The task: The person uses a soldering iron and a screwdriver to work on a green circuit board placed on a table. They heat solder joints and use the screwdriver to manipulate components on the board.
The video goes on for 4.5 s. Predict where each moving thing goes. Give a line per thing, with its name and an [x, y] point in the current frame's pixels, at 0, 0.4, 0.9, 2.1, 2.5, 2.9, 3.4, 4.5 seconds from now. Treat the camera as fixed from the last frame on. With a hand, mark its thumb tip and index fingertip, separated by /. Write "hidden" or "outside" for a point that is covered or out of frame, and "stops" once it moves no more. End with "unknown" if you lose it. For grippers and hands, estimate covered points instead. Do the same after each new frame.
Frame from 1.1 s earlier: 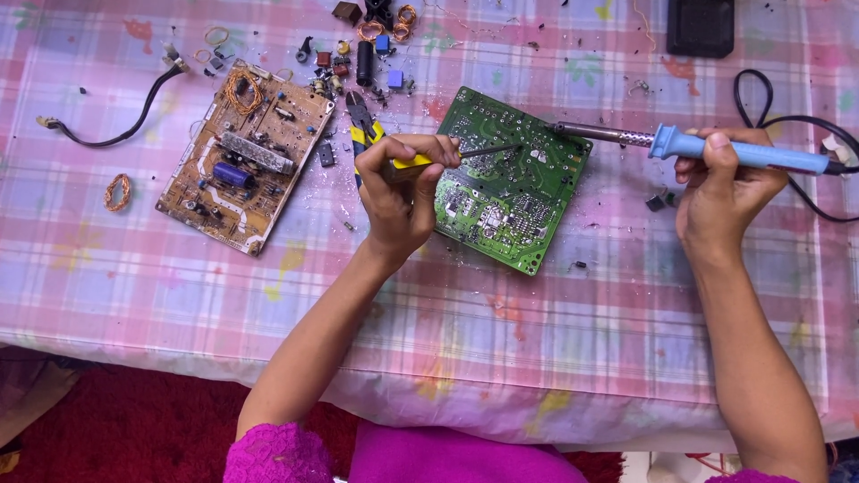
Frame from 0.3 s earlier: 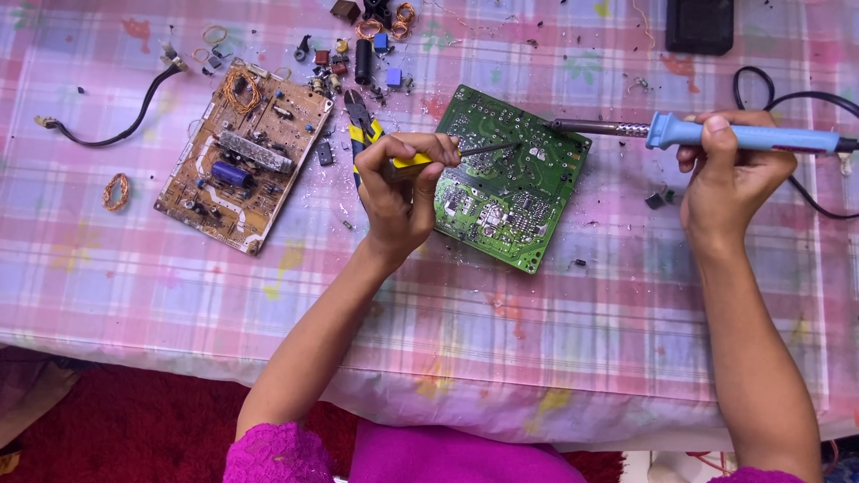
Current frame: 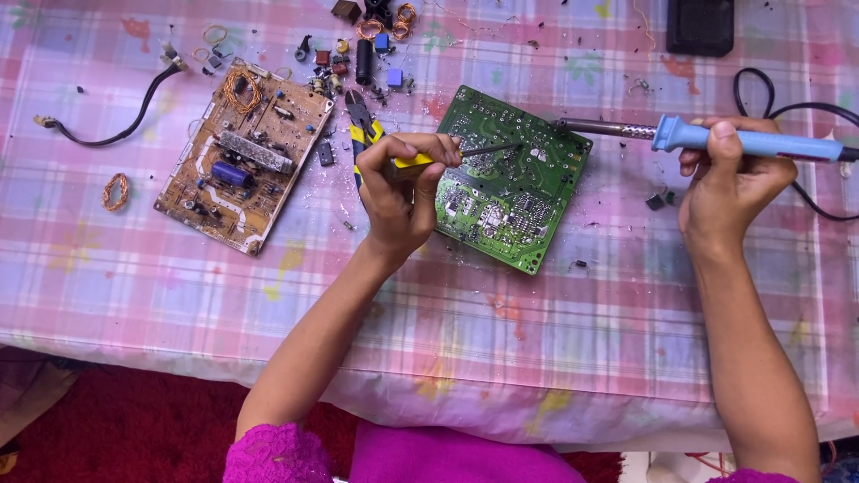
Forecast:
blue soldering iron: [701, 138] [698, 139] [695, 89] [658, 8] [644, 3] [645, 12] [647, 15] [789, 138]
yellow-handled screwdriver: [450, 156] [451, 156] [453, 157] [442, 138] [441, 135] [442, 134] [440, 136] [508, 229]
green circuit board: [509, 180] [509, 180] [509, 180] [502, 157] [500, 155] [503, 152] [503, 165] [504, 181]
left hand: [434, 166]/[411, 162] [436, 166]/[412, 162] [441, 169]/[418, 165] [418, 150]/[398, 150] [418, 150]/[396, 147] [421, 151]/[401, 146] [416, 147]/[397, 142] [547, 267]/[542, 261]
right hand: [720, 121]/[713, 133] [718, 121]/[712, 134] [715, 51]/[709, 78] [634, 36]/[632, 14] [616, 32]/[616, 15] [620, 46]/[623, 24] [624, 42]/[623, 17] [822, 137]/[813, 137]

